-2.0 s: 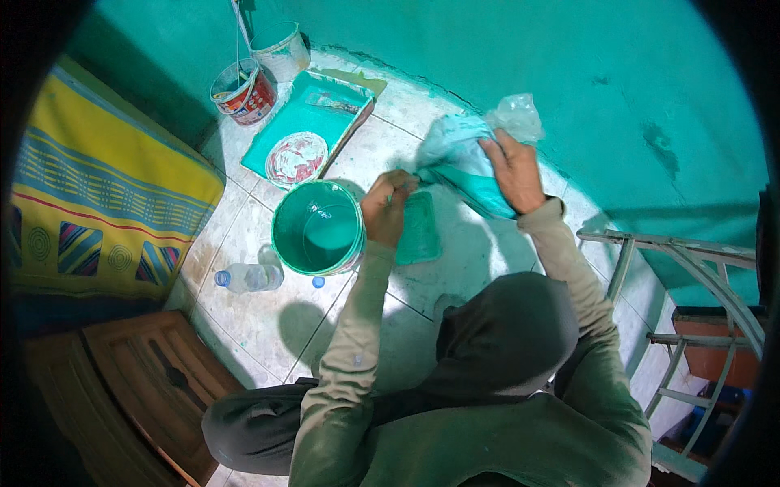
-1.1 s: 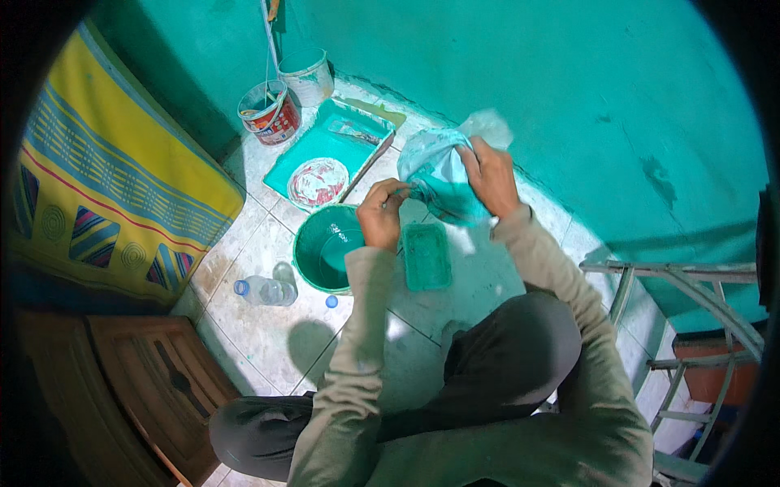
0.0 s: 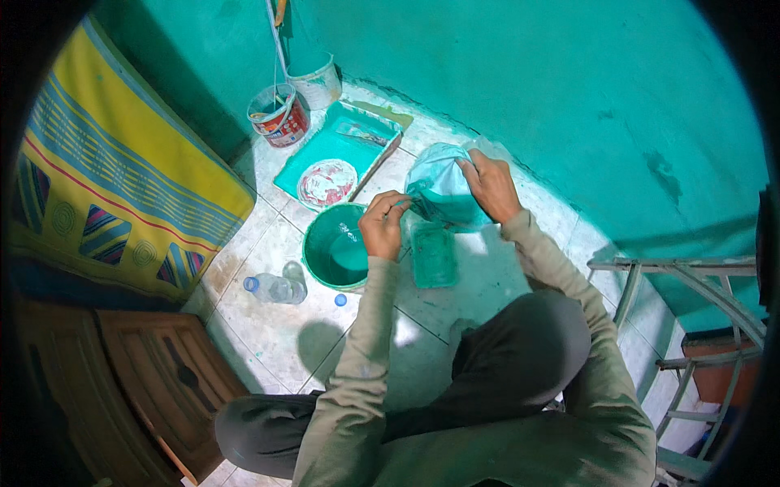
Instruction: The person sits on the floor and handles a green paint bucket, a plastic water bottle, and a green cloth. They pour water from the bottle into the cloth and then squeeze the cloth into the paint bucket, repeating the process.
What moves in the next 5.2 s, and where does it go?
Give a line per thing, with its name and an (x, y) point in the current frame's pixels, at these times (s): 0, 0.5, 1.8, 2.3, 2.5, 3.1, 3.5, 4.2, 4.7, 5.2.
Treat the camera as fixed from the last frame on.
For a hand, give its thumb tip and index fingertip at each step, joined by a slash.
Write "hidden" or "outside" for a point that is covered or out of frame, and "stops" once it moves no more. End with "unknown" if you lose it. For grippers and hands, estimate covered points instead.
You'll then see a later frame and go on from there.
green paint-stained plastic bag: (444, 185) (453, 190) (387, 139) (423, 158) (426, 167) (417, 163) (422, 167) (434, 176) (430, 169) (420, 176)
left hand: (400, 211)/(406, 202) (407, 185)/(410, 179) (386, 53)/(379, 51) (379, 96)/(381, 73) (378, 117)/(379, 85) (361, 122)/(344, 94) (342, 109)/(332, 81) (345, 125)/(344, 95) (339, 109)/(320, 88) (428, 224)/(395, 184)
right hand: (464, 167)/(469, 162) (466, 162)/(471, 162) (436, 126)/(438, 91) (443, 112)/(437, 118) (446, 117)/(441, 124) (450, 128)/(445, 127) (455, 135)/(450, 133) (466, 145)/(464, 137) (469, 162)/(473, 147) (450, 156)/(449, 141)

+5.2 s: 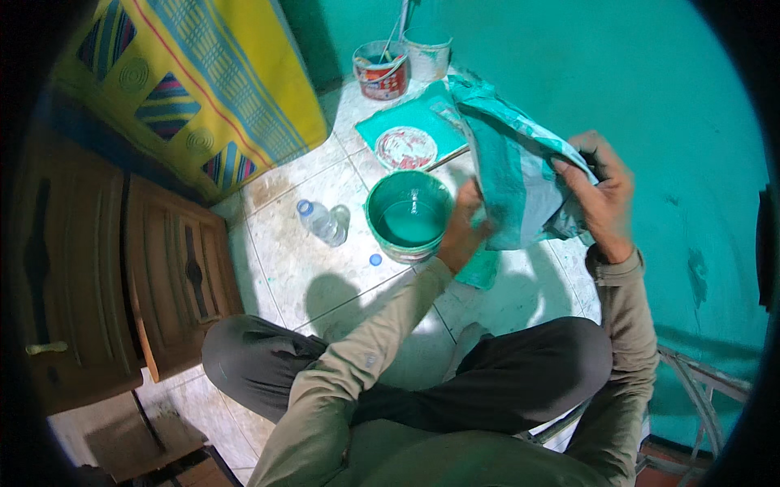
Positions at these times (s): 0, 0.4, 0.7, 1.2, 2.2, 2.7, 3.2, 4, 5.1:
green paint-stained plastic bag: (518, 174) (496, 213) (486, 226) (483, 230) (460, 214) (455, 213) (459, 212) (404, 203) (416, 201)
left hand: (503, 219)/(483, 173) (519, 274)/(508, 233) (521, 275)/(522, 254) (528, 265)/(534, 251) (537, 232)/(541, 228) (484, 225)/(496, 225) (416, 184)/(441, 195) (347, 183)/(362, 187) (325, 181)/(332, 176)
right hand: (558, 168)/(561, 156) (483, 184)/(479, 168) (464, 197)/(467, 187) (451, 197)/(449, 182) (437, 190)/(433, 168) (454, 178)/(471, 157) (500, 198)/(474, 183) (478, 181)/(452, 167) (494, 214)/(491, 200)

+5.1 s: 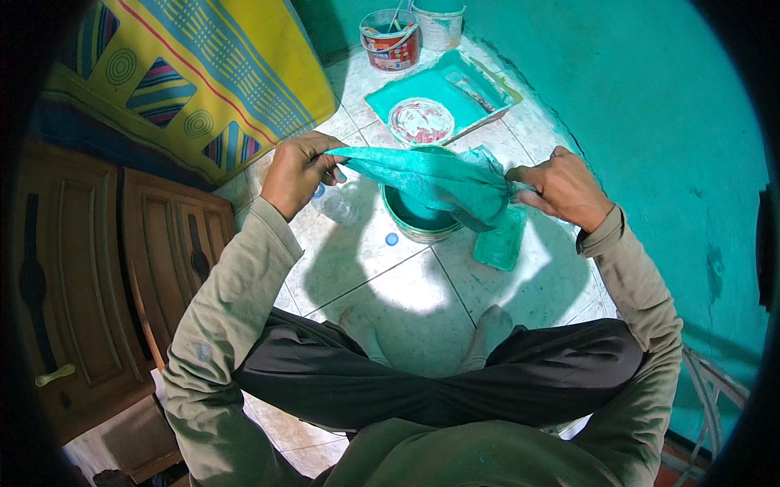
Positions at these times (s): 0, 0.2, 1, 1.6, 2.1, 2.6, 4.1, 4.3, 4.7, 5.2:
green paint-stained plastic bag: (441, 180) (446, 190) (442, 213) (437, 202) (437, 189) (450, 181) (503, 192) (512, 195) (510, 191) (501, 189)
left hand: (339, 159)/(347, 153) (353, 168)/(362, 162) (368, 183)/(374, 184) (392, 159)/(402, 161) (398, 164)/(400, 166) (465, 251)/(484, 244) (471, 211)/(484, 198) (469, 206)/(482, 193) (454, 200)/(474, 183) (451, 194)/(470, 181)
right hand: (524, 197)/(521, 181) (521, 200)/(518, 183) (492, 242)/(487, 195) (475, 234)/(471, 182) (476, 212)/(469, 190) (489, 205)/(482, 187) (523, 242)/(528, 244) (535, 246)/(550, 248) (536, 245)/(541, 248) (515, 214)/(531, 201)

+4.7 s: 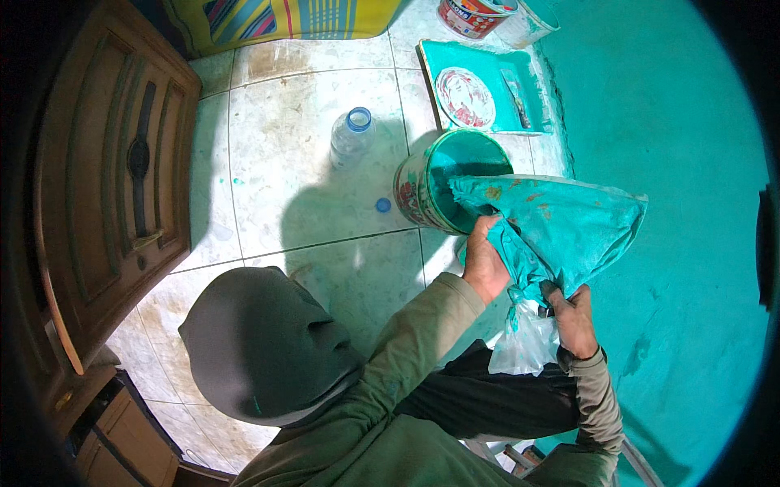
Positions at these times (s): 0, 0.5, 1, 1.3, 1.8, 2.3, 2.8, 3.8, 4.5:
green paint-stained plastic bag: (551, 231) (549, 228) (548, 229) (551, 223) (542, 234) (524, 239) (517, 241) (501, 234) (497, 236)
left hand: (497, 210)/(518, 202) (495, 201)/(512, 196) (484, 211)/(506, 206) (513, 244)/(526, 231) (525, 255)/(526, 245) (509, 241)/(517, 237) (507, 235)/(534, 241) (512, 242)/(521, 241) (517, 240)/(525, 239)
right hand: (549, 287)/(549, 290) (567, 267)/(567, 252) (592, 230)/(589, 236) (584, 231)/(584, 226) (584, 259)/(581, 230) (576, 258)/(562, 232) (554, 262)/(549, 251) (518, 285)/(517, 260) (511, 271)/(517, 270)

